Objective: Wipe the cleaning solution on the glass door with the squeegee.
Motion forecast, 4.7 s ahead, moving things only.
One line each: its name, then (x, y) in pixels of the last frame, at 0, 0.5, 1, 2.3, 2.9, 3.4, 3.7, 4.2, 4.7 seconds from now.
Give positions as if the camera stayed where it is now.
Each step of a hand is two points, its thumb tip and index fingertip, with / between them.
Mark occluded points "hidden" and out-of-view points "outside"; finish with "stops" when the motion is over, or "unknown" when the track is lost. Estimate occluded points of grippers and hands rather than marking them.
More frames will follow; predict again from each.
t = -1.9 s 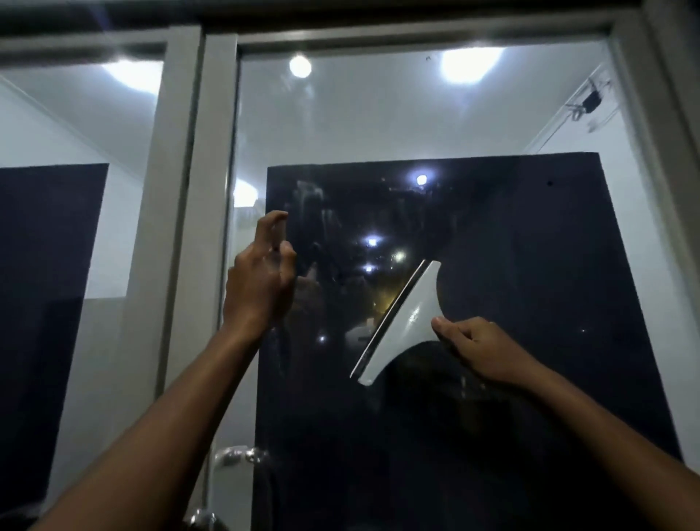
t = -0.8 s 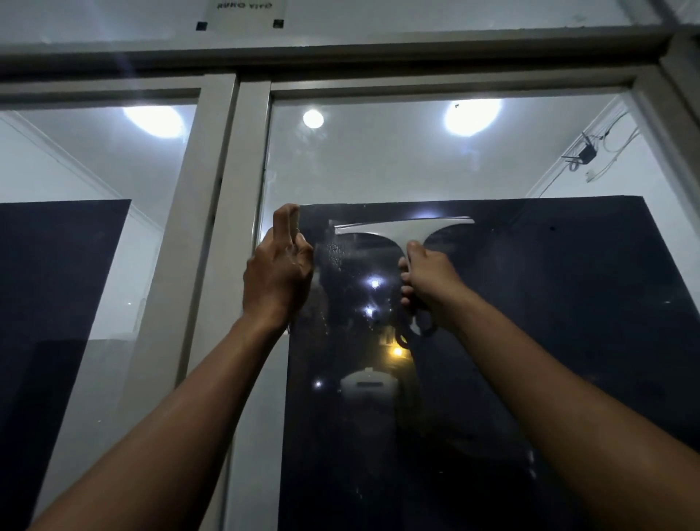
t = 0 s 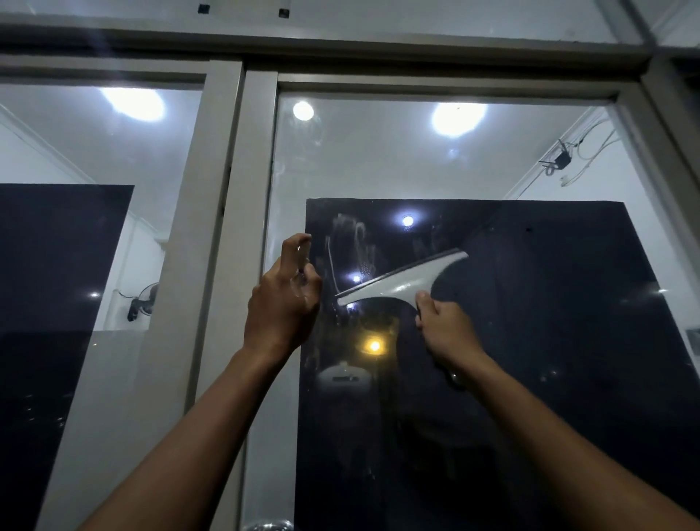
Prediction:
white squeegee: (409, 284) (355, 281) (376, 263) (376, 289) (354, 269) (327, 295) (365, 330) (324, 325) (399, 362)
small clear spray bottle: (302, 274) (308, 275) (312, 266) (301, 287) (291, 287) (292, 297) (292, 320) (284, 325) (285, 315)
left hand: (309, 265)/(305, 236) (314, 263)/(310, 234) (319, 253)/(314, 227) (308, 273)/(304, 244) (299, 275)/(294, 247) (296, 285)/(291, 257) (299, 305)/(294, 275) (292, 307)/(287, 278) (292, 299)/(290, 272)
right hand: (420, 288)/(420, 329) (363, 263)/(393, 289) (393, 251)/(418, 285) (393, 278)/(412, 316) (369, 259)/(386, 293) (334, 281)/(353, 300) (377, 318)/(401, 343) (334, 308)/(357, 330) (412, 344)/(440, 386)

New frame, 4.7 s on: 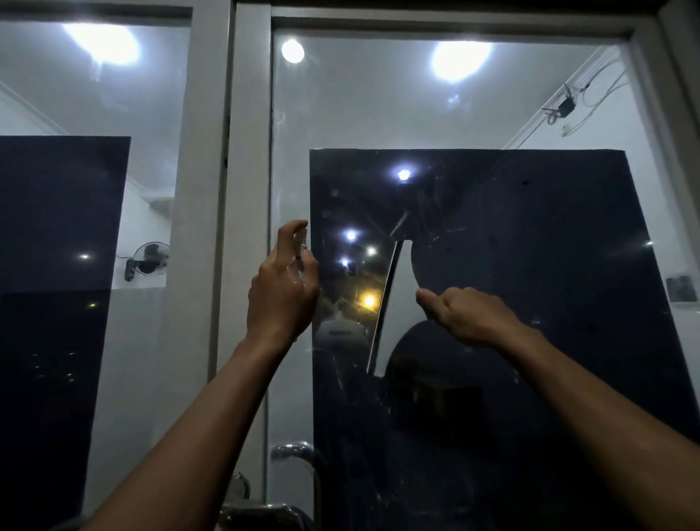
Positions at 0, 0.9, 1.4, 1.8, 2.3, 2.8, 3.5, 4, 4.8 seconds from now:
white squeegee: (404, 305) (354, 290) (389, 292) (346, 287) (432, 320) (354, 307) (352, 321) (409, 364) (371, 354)
small clear spray bottle: (297, 264) (304, 245) (294, 256) (291, 257) (307, 282) (307, 271) (295, 286) (307, 316) (315, 325)
left hand: (304, 249)/(301, 222) (309, 230)/(302, 207) (295, 242)/(291, 215) (295, 243)/(289, 214) (312, 265)/(308, 237) (314, 257)/(309, 228) (303, 270)/(299, 243) (313, 299)/(313, 272) (321, 311)/(319, 282)
right hand: (416, 288)/(440, 326) (367, 276)/(394, 306) (400, 278)/(427, 306) (358, 271)/(387, 301) (447, 305)/(476, 346) (366, 294)/(387, 318) (360, 308)/(389, 339) (428, 351)/(458, 387) (384, 339)/(398, 355)

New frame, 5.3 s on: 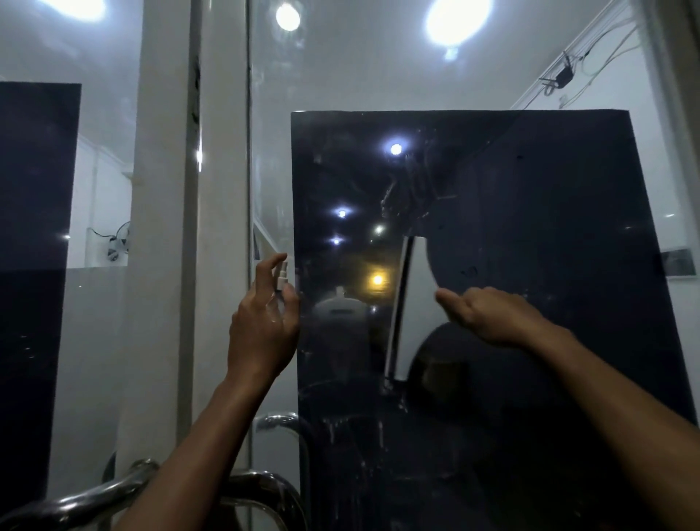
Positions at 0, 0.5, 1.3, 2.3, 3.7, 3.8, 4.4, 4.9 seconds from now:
white squeegee: (421, 308) (354, 323) (397, 285) (341, 217) (333, 188) (351, 202) (369, 208) (370, 224)
small clear spray bottle: (279, 300) (298, 289) (299, 201) (287, 170) (298, 197) (296, 199) (293, 304) (307, 388)
left hand: (284, 284)/(282, 255) (306, 274)/(300, 243) (302, 187)/(296, 158) (292, 155)/(284, 124) (304, 182)/(298, 153) (303, 185)/(297, 156) (306, 292)/(301, 267) (325, 362)/(315, 338)
right hand: (434, 293)/(460, 325) (365, 307)/(385, 326) (418, 266)/(449, 303) (353, 201)/(376, 231) (345, 174)/(360, 201) (367, 187)/(382, 218) (384, 207)/(381, 245) (387, 228)/(387, 269)

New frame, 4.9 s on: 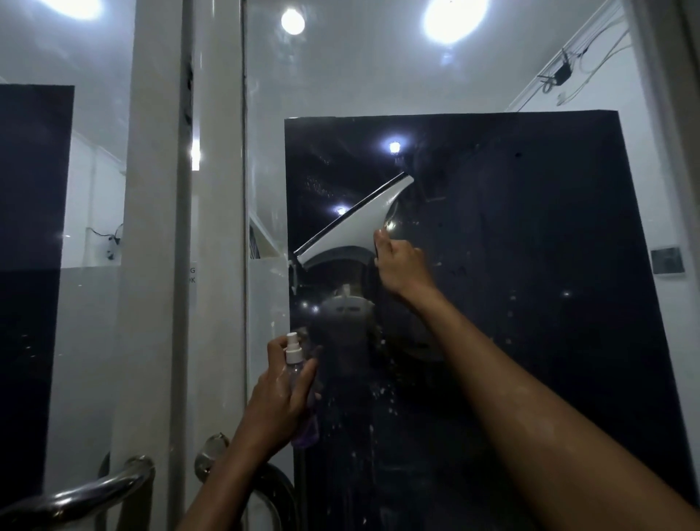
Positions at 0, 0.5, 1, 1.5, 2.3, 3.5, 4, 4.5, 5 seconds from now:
white squeegee: (362, 224) (359, 221) (420, 287) (304, 297) (291, 333) (361, 366) (332, 386) (318, 371) (408, 359)
small clear spray bottle: (299, 386) (288, 409) (291, 414) (290, 422) (258, 414) (258, 424) (256, 424) (262, 426) (263, 425)
left hand: (316, 362)/(306, 338) (305, 380)/(289, 366) (303, 376)/(288, 368) (300, 381)/(283, 370) (273, 380)/(266, 340) (273, 394)/(263, 358) (273, 396)/(265, 360) (279, 398)/(272, 360) (282, 402)/(277, 362)
right hand: (379, 229)/(378, 269) (371, 222)/(361, 255) (436, 290)/(445, 334) (313, 290)/(334, 313) (296, 314)/(332, 329) (367, 353)/(410, 371) (338, 373)/(379, 391) (325, 357)/(364, 382) (422, 346)/(449, 370)

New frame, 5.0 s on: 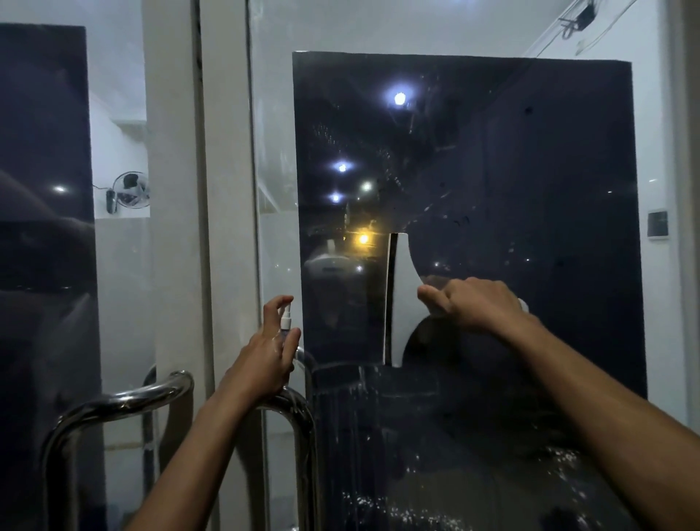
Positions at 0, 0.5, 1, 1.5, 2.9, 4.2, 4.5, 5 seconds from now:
white squeegee: (407, 298) (334, 276) (366, 252) (356, 244) (293, 228) (283, 157) (363, 176) (345, 143)
small clear spray bottle: (283, 347) (284, 341) (286, 343) (285, 343) (269, 240) (258, 198) (263, 193) (287, 200)
left hand: (298, 329)/(293, 297) (300, 321)/(296, 292) (306, 324)/(308, 299) (302, 322)/(297, 293) (279, 211)/(271, 183) (267, 166)/(259, 138) (274, 163)/(266, 134) (302, 169)/(298, 140)
right hand: (421, 285)/(442, 308) (344, 260)/(365, 272) (377, 239)/(400, 267) (366, 232)/(391, 252) (296, 203)/(326, 220) (287, 137)/(318, 155) (371, 158)/(395, 185) (357, 138)/(369, 165)

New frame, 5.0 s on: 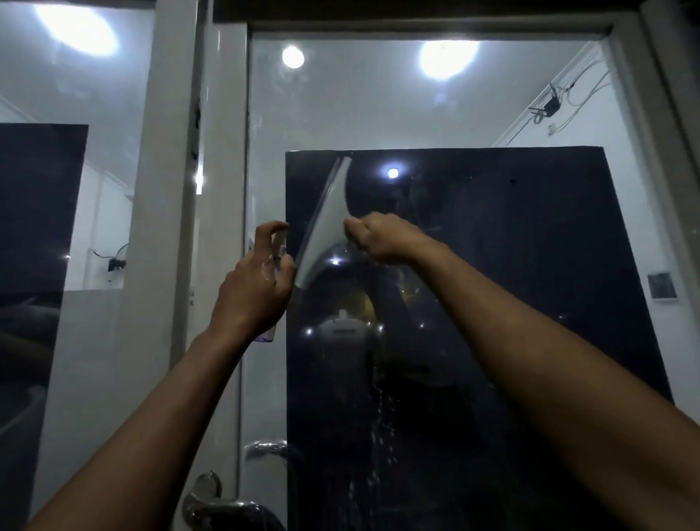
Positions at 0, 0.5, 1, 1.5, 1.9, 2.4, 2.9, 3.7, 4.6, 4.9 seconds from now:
white squeegee: (332, 224) (392, 295) (343, 288) (445, 331) (376, 363) (453, 367) (382, 383) (384, 370) (343, 386) (406, 387)
small clear spray bottle: (270, 285) (291, 287) (301, 299) (323, 326) (326, 346) (309, 354) (286, 345) (268, 359) (276, 369) (278, 379)
left hand: (287, 253)/(283, 224) (306, 257)/(301, 228) (319, 267)/(313, 235) (340, 294)/(334, 261) (342, 319)/(333, 287) (324, 329)/(320, 304) (299, 314)/(291, 292) (287, 328)/(281, 301) (295, 338)/(289, 311) (298, 348)/(291, 318)
right hand: (345, 220)/(358, 245) (406, 291)/(420, 322) (356, 269)/(365, 287) (457, 314)/(472, 342) (386, 350)/(404, 371) (476, 360)/(496, 393) (401, 370)/(421, 402) (399, 353)/(420, 385) (356, 368)/(384, 397) (422, 379)/(437, 402)

